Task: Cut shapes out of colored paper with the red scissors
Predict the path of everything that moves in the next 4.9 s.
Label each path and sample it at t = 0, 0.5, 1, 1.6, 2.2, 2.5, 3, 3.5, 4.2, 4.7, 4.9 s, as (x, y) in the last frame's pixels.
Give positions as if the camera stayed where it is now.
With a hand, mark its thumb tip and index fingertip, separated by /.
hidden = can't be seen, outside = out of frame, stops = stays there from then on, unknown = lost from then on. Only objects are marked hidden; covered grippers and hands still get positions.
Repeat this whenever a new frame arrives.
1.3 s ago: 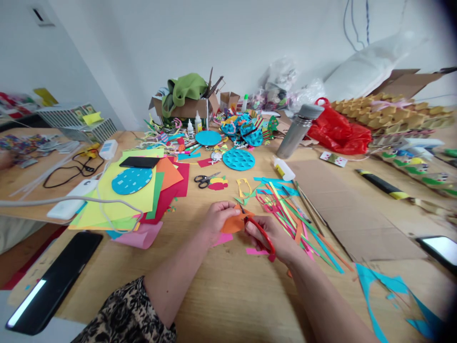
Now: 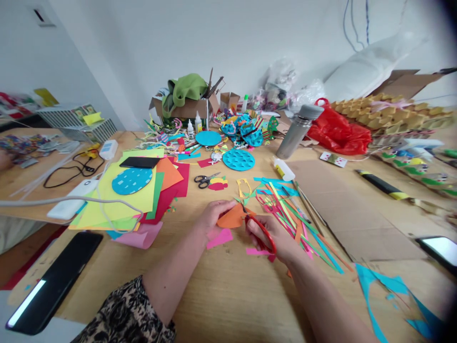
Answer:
small orange paper piece: (231, 218) (239, 204) (238, 210) (242, 206) (239, 205) (232, 208) (228, 207) stops
left hand: (238, 202)/(237, 209) (243, 213)/(242, 213) (236, 199)/(240, 207) (243, 207)/(244, 211) (241, 204)/(243, 210) (241, 205)/(242, 208) (242, 208)/(238, 210) stops
right hand: (244, 222)/(253, 239) (246, 213)/(252, 228) (241, 215)/(244, 230) (247, 210)/(248, 228) (243, 212)/(250, 229) (234, 220)/(243, 230) (232, 221)/(241, 234) (237, 219)/(241, 235) (236, 220)/(244, 234) stops

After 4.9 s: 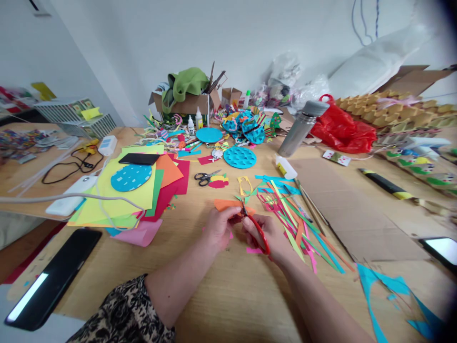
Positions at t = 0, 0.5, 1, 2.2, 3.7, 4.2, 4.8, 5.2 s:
small orange paper piece: (228, 205) (228, 204) (230, 205) (230, 201) (232, 199) stops

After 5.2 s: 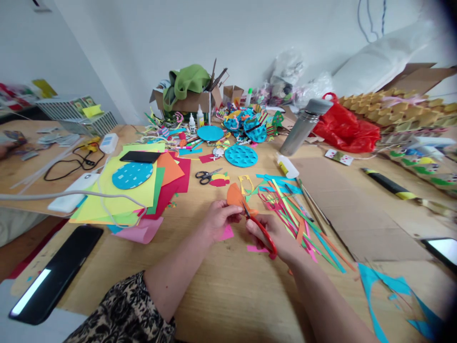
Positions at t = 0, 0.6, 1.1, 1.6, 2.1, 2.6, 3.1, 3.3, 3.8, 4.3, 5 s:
left hand: (245, 210)/(242, 210) (244, 208)/(242, 209) (245, 209)/(242, 209) (245, 208)/(242, 209) (245, 209)/(242, 210) (245, 208)/(242, 210) (243, 207)/(241, 208) (243, 208)/(242, 208) (243, 207)/(241, 208) (244, 209)/(242, 210) (239, 198)/(235, 202)

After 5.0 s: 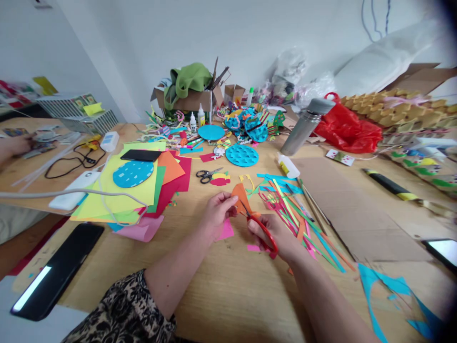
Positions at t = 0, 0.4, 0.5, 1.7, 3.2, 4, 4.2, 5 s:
small orange paper piece: (240, 197) (240, 198) (240, 198) (241, 200) (238, 206) stops
left hand: (240, 198)/(236, 201) (242, 204)/(237, 202) (243, 205)/(237, 203) (245, 206)/(239, 201) (244, 204)/(240, 205) (244, 206)/(241, 206) stops
right hand: (240, 225)/(258, 240) (248, 219)/(251, 237) (249, 219)/(252, 237) (247, 222)/(255, 239) (249, 217)/(247, 235) stops

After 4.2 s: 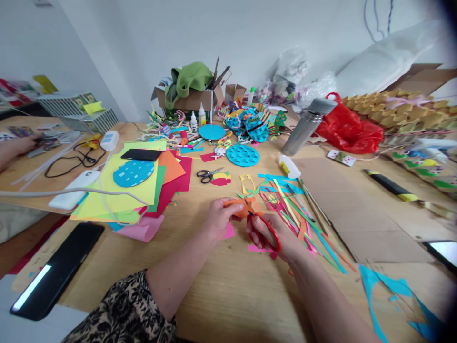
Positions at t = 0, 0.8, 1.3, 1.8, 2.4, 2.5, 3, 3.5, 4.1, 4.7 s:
right hand: (253, 217)/(249, 235) (251, 217)/(250, 235) (251, 216)/(250, 235) (249, 219)/(252, 236) (246, 224)/(257, 239) (247, 224)/(257, 237) (245, 224)/(255, 236) (244, 224)/(255, 236) (245, 226)/(256, 236) (246, 222)/(256, 235)

